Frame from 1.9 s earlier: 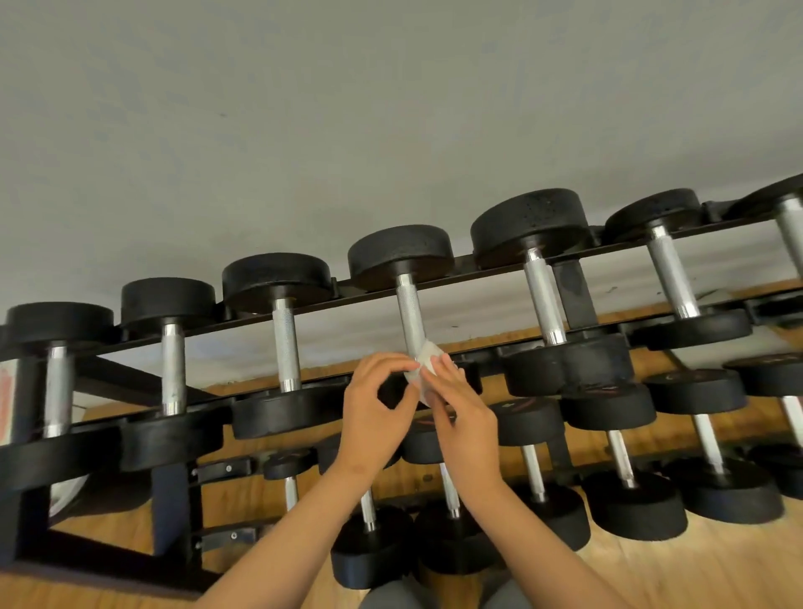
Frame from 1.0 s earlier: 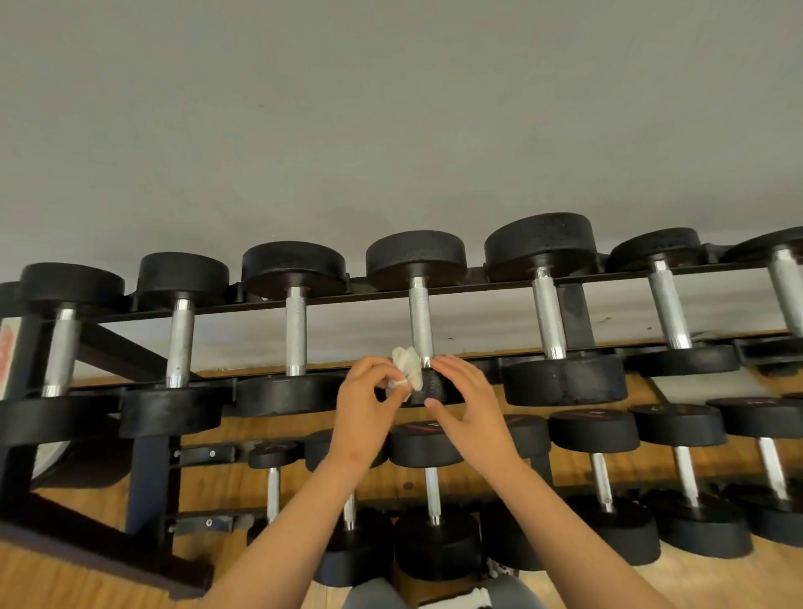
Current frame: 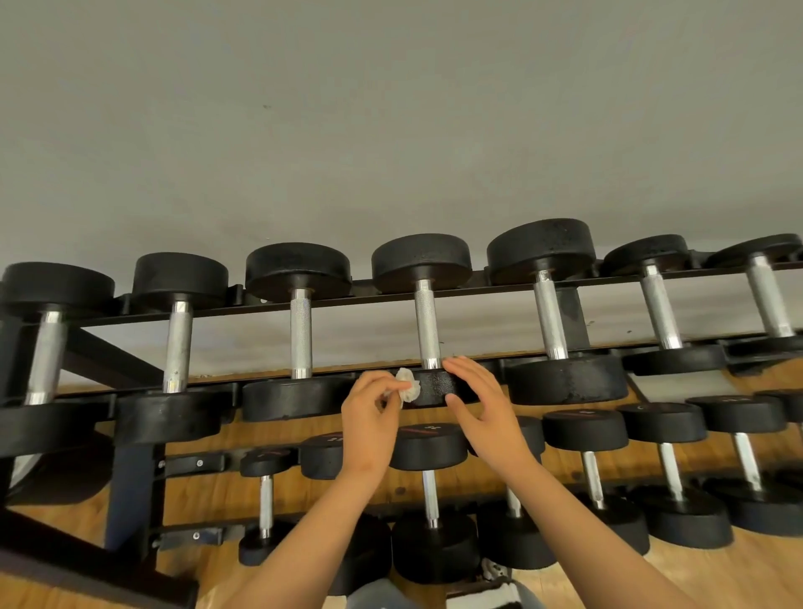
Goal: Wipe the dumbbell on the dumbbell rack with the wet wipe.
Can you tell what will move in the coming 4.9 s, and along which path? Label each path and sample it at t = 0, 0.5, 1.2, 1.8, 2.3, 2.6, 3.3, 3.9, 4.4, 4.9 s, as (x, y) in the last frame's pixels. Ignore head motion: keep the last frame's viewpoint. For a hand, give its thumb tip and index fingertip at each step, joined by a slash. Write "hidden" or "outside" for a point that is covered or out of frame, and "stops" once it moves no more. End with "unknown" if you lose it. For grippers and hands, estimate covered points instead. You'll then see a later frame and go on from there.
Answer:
crumpled white wet wipe: (406, 385) (406, 389) (384, 372) (375, 386) (376, 376) (377, 378) (375, 387) (385, 377) (413, 375) (434, 382)
left hand: (398, 396)/(410, 386) (412, 399)/(411, 387) (386, 392)/(387, 373) (379, 403)/(375, 383) (374, 394)/(375, 375) (376, 397)/(376, 376) (381, 402)/(376, 384) (390, 394)/(384, 375) (408, 394)/(410, 371) (427, 398)/(436, 383)

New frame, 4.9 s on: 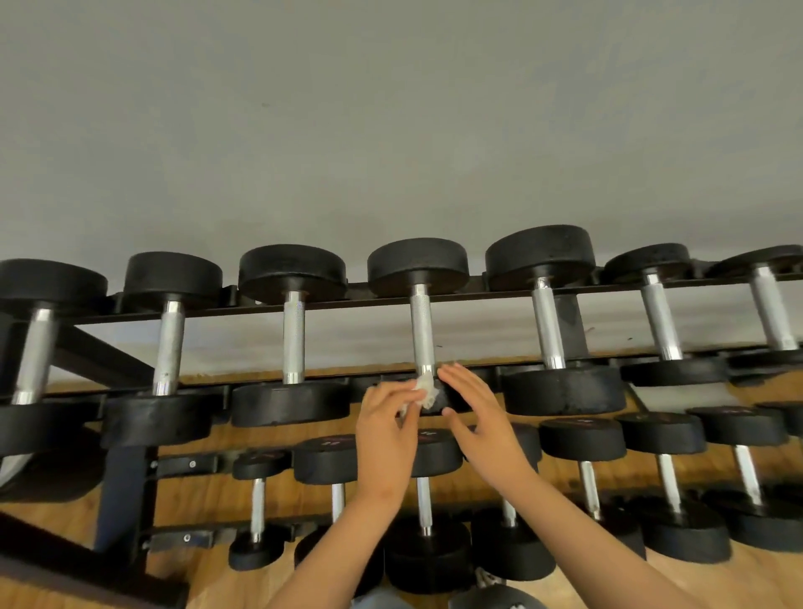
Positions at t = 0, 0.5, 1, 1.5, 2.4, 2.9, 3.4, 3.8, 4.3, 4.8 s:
crumpled white wet wipe: (427, 390) (420, 374) (441, 336) (439, 361) (432, 355) (446, 359) (439, 360) (434, 356) (433, 358) (432, 345)
left hand: (419, 406)/(429, 392) (422, 386)/(426, 370) (445, 348)/(437, 329) (403, 338)/(409, 338) (397, 345)/(403, 347) (400, 345)/(405, 349) stops
right hand: (443, 409)/(438, 369) (434, 380)/(438, 350) (441, 354)/(438, 328) (446, 362)/(443, 355) (430, 350)/(438, 352) (444, 357)/(449, 351) (436, 365)/(435, 352) (431, 364)/(434, 364) (429, 362)/(434, 361) (427, 350)/(432, 350)

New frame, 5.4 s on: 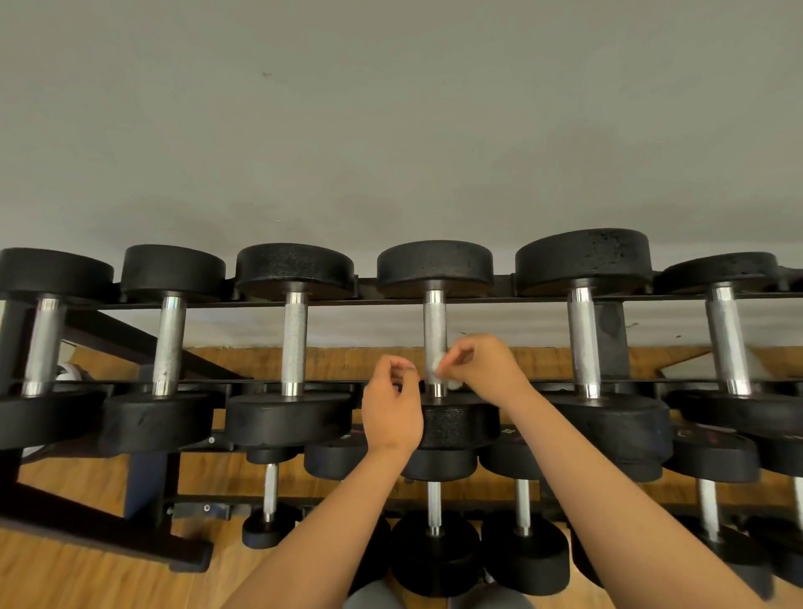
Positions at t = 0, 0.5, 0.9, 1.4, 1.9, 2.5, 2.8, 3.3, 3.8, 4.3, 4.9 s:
crumpled white wet wipe: (443, 368) (442, 351) (443, 337) (443, 317) (445, 300) (450, 312) (448, 302) (452, 315) (452, 326) (452, 320) (453, 328)
right hand: (436, 370)/(442, 371) (438, 357)/(444, 358) (438, 347)/(443, 347) (442, 327)/(442, 324) (445, 301)/(442, 296) (449, 318)/(446, 315) (448, 308)/(444, 305) (450, 321)/(446, 320) (452, 332)/(448, 330) (450, 327)/(446, 325) (450, 334)/(448, 334)

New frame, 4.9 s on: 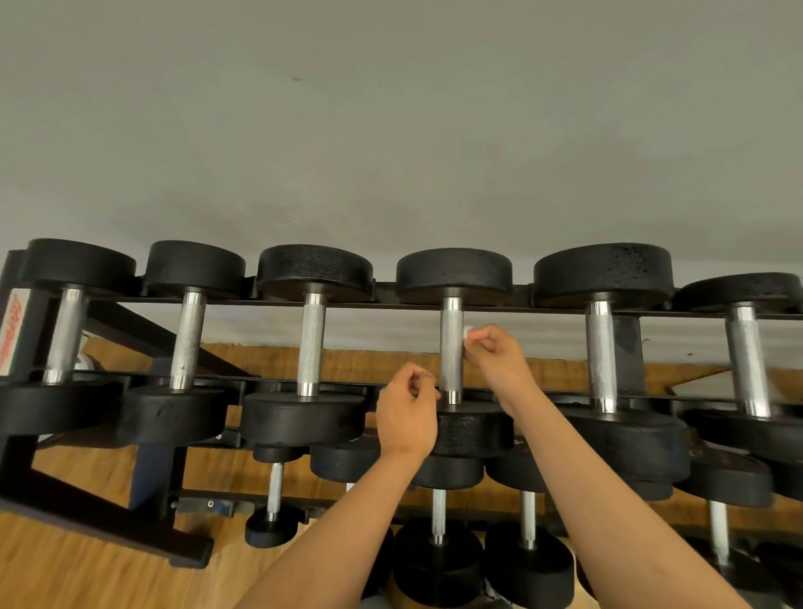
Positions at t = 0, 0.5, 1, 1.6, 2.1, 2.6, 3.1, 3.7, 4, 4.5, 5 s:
crumpled white wet wipe: (469, 335) (465, 350) (444, 388) (443, 374) (444, 372) (445, 390) (451, 309) (448, 332) (447, 353) (450, 389) (452, 388)
left hand: (423, 375)/(435, 384) (423, 374)/(433, 384) (425, 375)/(435, 386) (425, 375)/(435, 385) (425, 374)/(435, 386) (424, 374)/(434, 387) (424, 376)/(433, 388) (426, 375)/(435, 387) (426, 375)/(435, 385) (450, 393)/(453, 378) (453, 397)/(451, 390)
right hand: (467, 341)/(465, 341) (460, 355)/(460, 355) (444, 395)/(441, 392) (441, 377)/(441, 378) (447, 375)/(444, 376) (443, 391)/(440, 391) (459, 318)/(454, 301) (456, 343)/(446, 328) (451, 362)/(441, 352) (457, 384)/(445, 383) (459, 377)/(454, 375)

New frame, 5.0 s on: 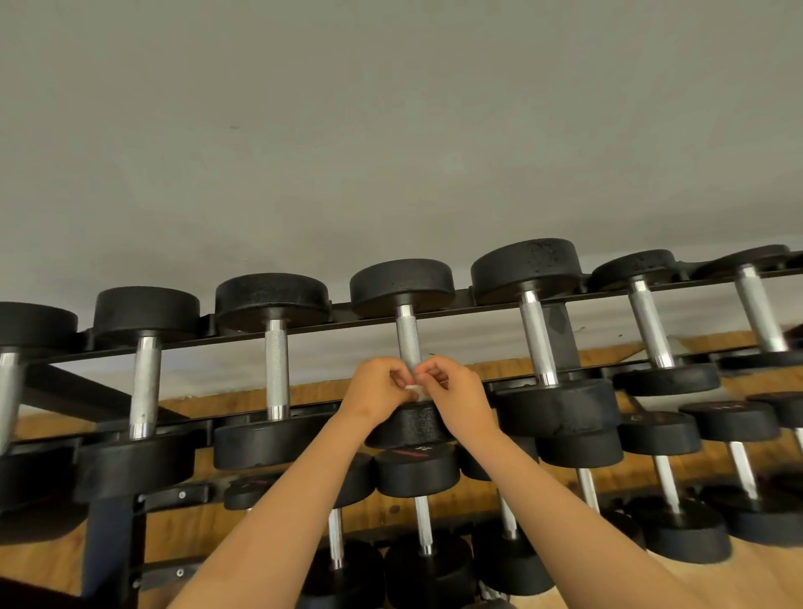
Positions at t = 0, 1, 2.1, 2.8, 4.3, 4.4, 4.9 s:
crumpled white wet wipe: (415, 385) (411, 388) (408, 386) (407, 386) (399, 385) stops
right hand: (420, 374)/(415, 373) (429, 384)/(426, 398) (432, 384)/(427, 395) (432, 382)/(425, 394) (434, 380)/(427, 397) stops

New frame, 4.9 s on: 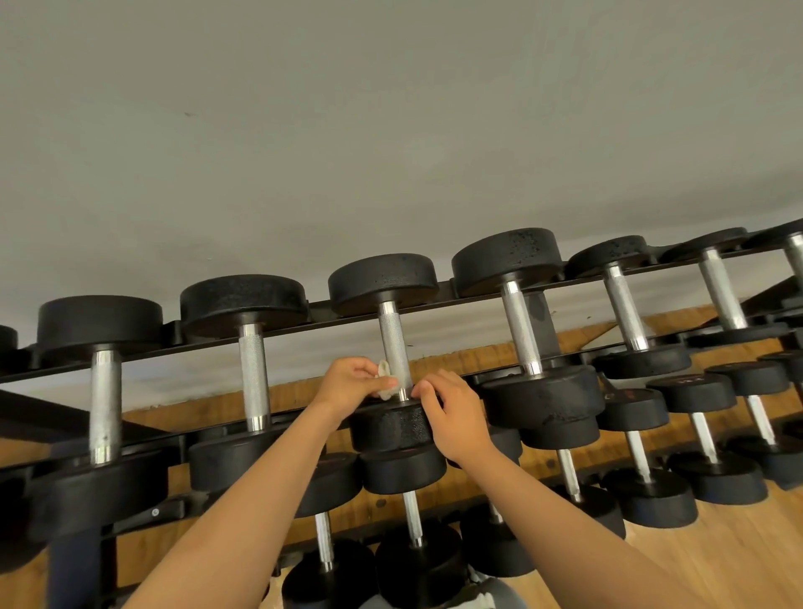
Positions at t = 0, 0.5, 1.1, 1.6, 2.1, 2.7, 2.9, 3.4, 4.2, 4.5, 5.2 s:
crumpled white wet wipe: (385, 379) (381, 364) (381, 353) (379, 334) (376, 322) (384, 312) (378, 311) (378, 325) (364, 309) (383, 259) (384, 272)
left hand: (398, 379)/(387, 380) (393, 362)/(384, 368) (390, 345)/(386, 355) (391, 330)/(383, 334) (386, 320)/(380, 326) (396, 304)/(379, 314) (386, 307)/(380, 321) (386, 321)/(382, 332) (372, 307)/(372, 304) (383, 257)/(382, 255) (385, 275)/(383, 273)
right hand: (425, 381)/(416, 400) (426, 380)/(417, 399) (426, 380)/(416, 398) (426, 379)/(416, 397) (426, 379)/(415, 396) (427, 379)/(416, 397) (428, 380)/(415, 397) (426, 381)/(415, 397) (419, 383)/(415, 401) (408, 369)/(414, 397) (412, 373)/(411, 393)

